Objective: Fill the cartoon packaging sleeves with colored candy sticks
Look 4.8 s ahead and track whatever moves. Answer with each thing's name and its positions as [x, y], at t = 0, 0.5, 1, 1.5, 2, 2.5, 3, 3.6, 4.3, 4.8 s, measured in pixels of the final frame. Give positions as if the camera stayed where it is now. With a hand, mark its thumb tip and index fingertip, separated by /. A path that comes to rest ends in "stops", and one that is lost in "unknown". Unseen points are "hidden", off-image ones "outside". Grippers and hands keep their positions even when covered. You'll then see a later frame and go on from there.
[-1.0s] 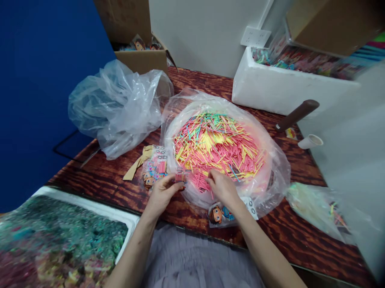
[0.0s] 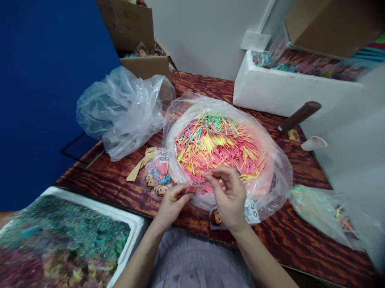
cartoon packaging sleeve: [189, 190] [192, 197] [186, 194] [163, 165] [161, 170] stops
cartoon packaging sleeve: hidden hidden hidden hidden hidden hidden hidden [198, 202] [186, 213] [181, 210]
stack of empty cartoon sleeves: [232, 215] [232, 215] [232, 215] [243, 211] [234, 203] [194, 206] [196, 209] [194, 219] stops
left hand: [193, 193]/[195, 193] [195, 194]/[198, 197] [190, 191]/[191, 189] [183, 172]/[180, 164] [219, 198]/[217, 202] [186, 201]/[186, 203] [186, 200]/[194, 190] [197, 195]/[195, 202] [187, 204]/[189, 211] [181, 200]/[182, 207]
right hand: [210, 176]/[212, 173] [220, 172]/[225, 169] [198, 185]/[193, 183] [258, 180]/[252, 180] [259, 184]/[254, 184] [213, 197]/[209, 199] [216, 195]/[212, 185] [215, 192]/[220, 204] [210, 185]/[208, 192] [203, 183]/[200, 180]

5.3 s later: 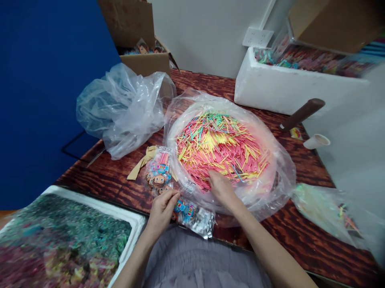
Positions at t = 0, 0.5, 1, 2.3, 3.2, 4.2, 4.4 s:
cartoon packaging sleeve: [179, 205] [182, 200] [180, 196] [187, 190] [187, 187] [184, 187] [186, 189]
bunch of pink candy sticks: hidden hidden [208, 167] [215, 169] [217, 188] stops
left hand: [179, 195]/[181, 199] [182, 189]/[184, 192] [177, 185]/[179, 186] [182, 181]/[187, 181] [183, 177]/[183, 178] [180, 178]/[181, 179] [183, 180]/[186, 178]
right hand: [209, 178]/[207, 181] [211, 177]/[210, 178] [206, 172]/[207, 175] [212, 169]/[208, 170] [214, 188]/[207, 187] [213, 192]/[204, 190] [213, 191]/[204, 189]

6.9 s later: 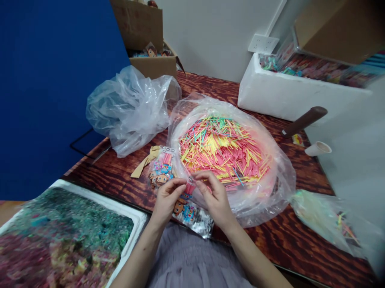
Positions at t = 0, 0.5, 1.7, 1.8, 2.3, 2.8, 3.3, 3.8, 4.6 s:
cartoon packaging sleeve: [187, 193] [166, 172] [162, 168] stops
bunch of pink candy sticks: [189, 187] [167, 164] [166, 159] stops
bunch of pink candy sticks: hidden hidden [216, 165] [212, 169] [211, 165] [222, 175] [213, 186] [223, 195] [218, 177]
left hand: [185, 186]/[186, 183] [161, 165]/[162, 163] [193, 172]/[194, 166] [199, 168]/[198, 159] [209, 168]/[211, 162] [200, 166]/[202, 163] [215, 182]/[220, 174] [223, 206]/[226, 186] [193, 188]/[198, 186]
right hand: [196, 182]/[191, 180] [210, 178]/[205, 178] [214, 170]/[216, 174] [212, 171]/[214, 174] [206, 169]/[206, 170] [217, 177]/[216, 177] [206, 189]/[208, 190] [217, 195]/[211, 190] [217, 177]/[211, 179]

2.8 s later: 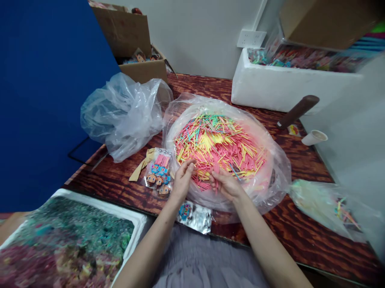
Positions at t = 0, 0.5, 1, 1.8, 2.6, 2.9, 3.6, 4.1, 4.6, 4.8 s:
cartoon packaging sleeve: hidden hidden hidden hidden hidden hidden [182, 202] [178, 191] [188, 193] [188, 194]
stack of empty cartoon sleeves: [190, 215] [190, 215] [190, 215] [190, 215] [197, 217] [191, 215] [188, 206] [187, 214] stops
bunch of pink candy sticks: [216, 171] [208, 182] [218, 190] [213, 174] [216, 191] stops
left hand: [193, 164]/[196, 161] [209, 179]/[214, 171] [218, 201]/[219, 181] [188, 186]/[193, 184] [198, 212]/[201, 209] [193, 207]/[192, 205] [184, 191]/[186, 192] [178, 181]/[179, 180] [189, 182]/[192, 183] [189, 183]/[192, 183]
right hand: [210, 173]/[211, 173] [202, 187]/[204, 187] [212, 192]/[207, 187] [211, 174]/[206, 176] [211, 190]/[206, 191] [210, 190]/[204, 190] [208, 190]/[203, 190] [210, 189]/[205, 187] stops

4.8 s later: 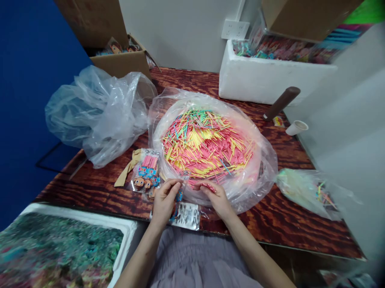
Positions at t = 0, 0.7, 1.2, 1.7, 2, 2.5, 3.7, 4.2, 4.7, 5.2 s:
cartoon packaging sleeve: [179, 195] [180, 193] [177, 194] [179, 194] [177, 195] [177, 196] [182, 199] [183, 200] [180, 198] [153, 174]
bunch of pink candy sticks: [208, 186] [206, 182] [201, 179] [201, 179] [200, 179] [200, 180] [205, 164] [196, 173] [182, 190] [153, 163]
left hand: [179, 184]/[182, 183] [180, 182]/[184, 182] [176, 184]/[181, 183] [179, 184]/[182, 184] [177, 185]/[181, 185] [177, 186]/[180, 185] [181, 187]/[185, 189] [182, 188]/[186, 190] [178, 187]/[179, 184] [145, 159]/[142, 154]
right hand: [200, 186]/[196, 186] [200, 181]/[195, 181] [195, 179]/[190, 179] [195, 179]/[191, 176] [195, 178]/[190, 177] [194, 180]/[189, 178] [200, 160]/[196, 162] [189, 170]/[185, 173] [181, 181]/[176, 180] [197, 182]/[196, 182]

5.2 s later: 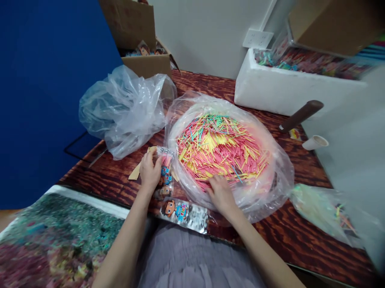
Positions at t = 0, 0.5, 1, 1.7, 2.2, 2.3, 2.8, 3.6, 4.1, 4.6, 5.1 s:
cartoon packaging sleeve: [165, 171] [158, 170] stops
stack of empty cartoon sleeves: [184, 214] [184, 214] [184, 214] [184, 214] [184, 214] [184, 214] [184, 214] [195, 217] [189, 203] [197, 206] [196, 211]
bunch of pink candy sticks: hidden hidden hidden [213, 172] [214, 187] [219, 189] [219, 190] stops
left hand: [160, 157]/[158, 151] [185, 192]/[191, 194] [182, 192]/[190, 192] [184, 192]/[191, 190] [209, 191]/[209, 170] [219, 197]/[221, 176] [218, 196]/[220, 178] [189, 209]/[188, 212] [186, 194]/[185, 198] [189, 193]/[191, 193] [185, 187]/[188, 189]
right hand: [208, 185]/[207, 184] [201, 186]/[201, 183] [198, 182]/[196, 180] [210, 173]/[207, 172] [211, 187]/[207, 187] [211, 189]/[205, 186] [210, 190]/[203, 187] [216, 193]/[210, 192] stops

